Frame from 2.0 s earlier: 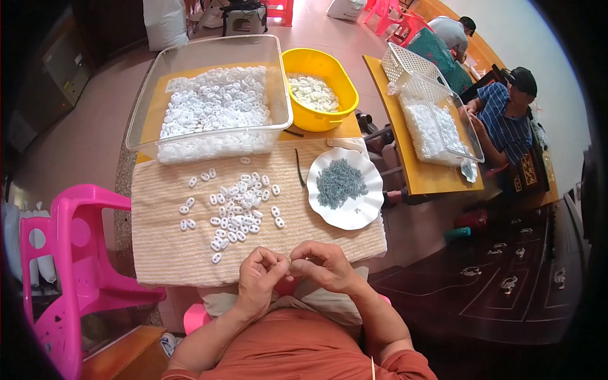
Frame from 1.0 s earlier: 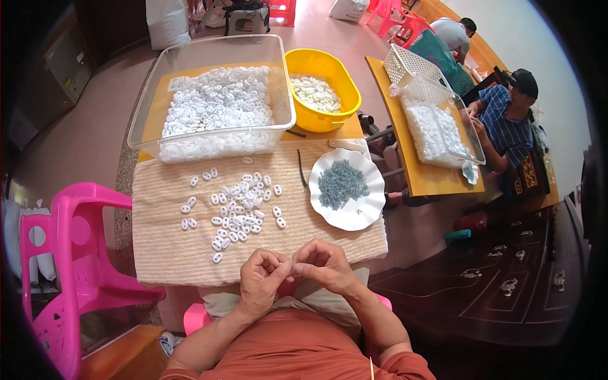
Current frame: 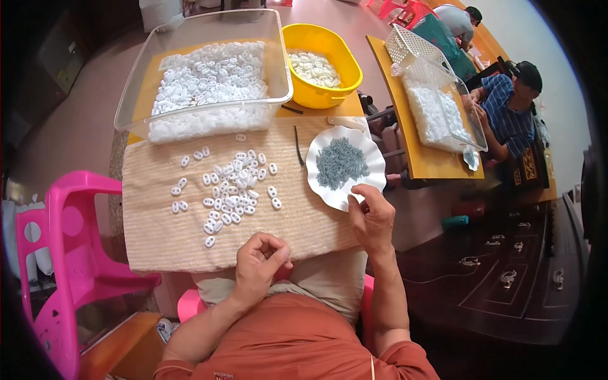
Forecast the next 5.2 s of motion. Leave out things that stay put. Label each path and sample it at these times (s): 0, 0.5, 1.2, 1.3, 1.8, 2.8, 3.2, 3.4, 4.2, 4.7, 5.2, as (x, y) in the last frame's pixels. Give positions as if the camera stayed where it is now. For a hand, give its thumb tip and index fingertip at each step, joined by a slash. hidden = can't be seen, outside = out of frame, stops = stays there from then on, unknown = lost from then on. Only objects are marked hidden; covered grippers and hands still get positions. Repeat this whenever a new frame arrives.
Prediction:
left hand: (287, 250)/(281, 247) (283, 246)/(282, 244) (285, 247)/(284, 243) (285, 247)/(283, 243) (284, 245)/(283, 242) (285, 248)/(280, 237) (284, 247)/(285, 238) (283, 245)/(282, 238) (285, 248)/(288, 236) (286, 249)/(289, 238) (286, 251)/(288, 241)
right hand: (355, 198)/(358, 190) (294, 254)/(290, 241) (297, 247)/(294, 245) stops

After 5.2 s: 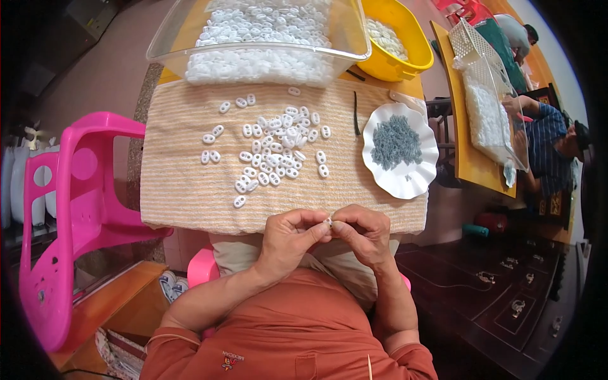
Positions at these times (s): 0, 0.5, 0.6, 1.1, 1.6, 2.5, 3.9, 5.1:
white oval two-hole cord lock shell: (324, 171) (324, 171) (324, 171) (324, 171) (324, 171) (329, 185) (320, 204) (330, 209)
small cream plastic plunger insert: (329, 221) (330, 220) (330, 220) (328, 217) (320, 212) (314, 207) (315, 206) (318, 210)
left hand: (324, 226)/(327, 216) (326, 225)/(329, 216) (325, 224)/(328, 216) (323, 221)/(326, 211) (316, 216)/(318, 206) (309, 211)/(310, 202) stops
right hand: (338, 225)/(334, 222) (338, 224)/(333, 221) (339, 224)/(333, 220) (340, 220)/(335, 212) (340, 188)/(340, 180) (333, 189)/(337, 185) (327, 208)/(328, 201) (327, 219)/(327, 203)

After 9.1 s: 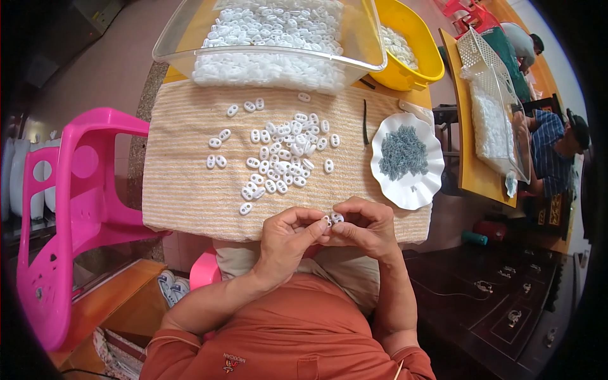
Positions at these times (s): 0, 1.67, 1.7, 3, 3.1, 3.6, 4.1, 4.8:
right hand: (337, 225)/(336, 209) (337, 229)/(335, 210) (337, 229)/(335, 210) (335, 233)/(331, 214) (335, 233)/(331, 215) (335, 237)/(332, 217) (334, 239)/(333, 219) (331, 241)/(332, 220)

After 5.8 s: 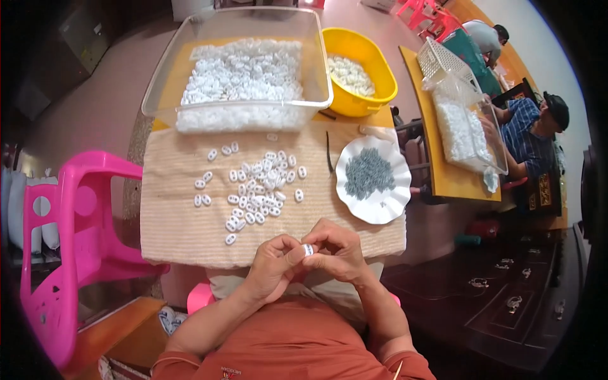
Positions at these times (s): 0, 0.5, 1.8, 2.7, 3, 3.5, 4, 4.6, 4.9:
white oval two-hole cord lock shell: (308, 250) (294, 197) stops
left hand: (299, 250)/(300, 250) (307, 243)/(311, 247) (316, 258)/(315, 261) (315, 253)/(313, 257) (314, 252)/(311, 256) (314, 251)/(312, 255) (293, 236)/(293, 236) (291, 239)/(294, 235) (298, 243)/(299, 238)
right hand: (305, 259)/(307, 244) (319, 236)/(320, 231) (304, 178)/(302, 171) (287, 188)/(281, 172) (287, 191)/(285, 183) (267, 176)/(270, 175) (276, 197)/(282, 193) (356, 216)/(360, 210) (381, 196)/(384, 190)

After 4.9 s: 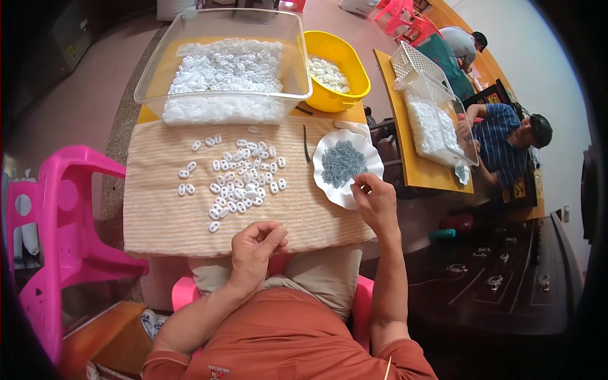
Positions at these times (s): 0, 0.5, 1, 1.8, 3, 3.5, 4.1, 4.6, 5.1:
tiny grey metal spring: hidden hidden hidden (346, 185) (295, 239) (294, 240) hidden hidden hidden
right hand: (356, 186)/(359, 180) (349, 186)/(350, 179) (351, 189)/(350, 185) (350, 188)/(352, 184) (302, 241)/(298, 242) (301, 244)/(298, 240) (360, 192)/(362, 187) (300, 244)/(297, 236) (304, 238)/(299, 234)

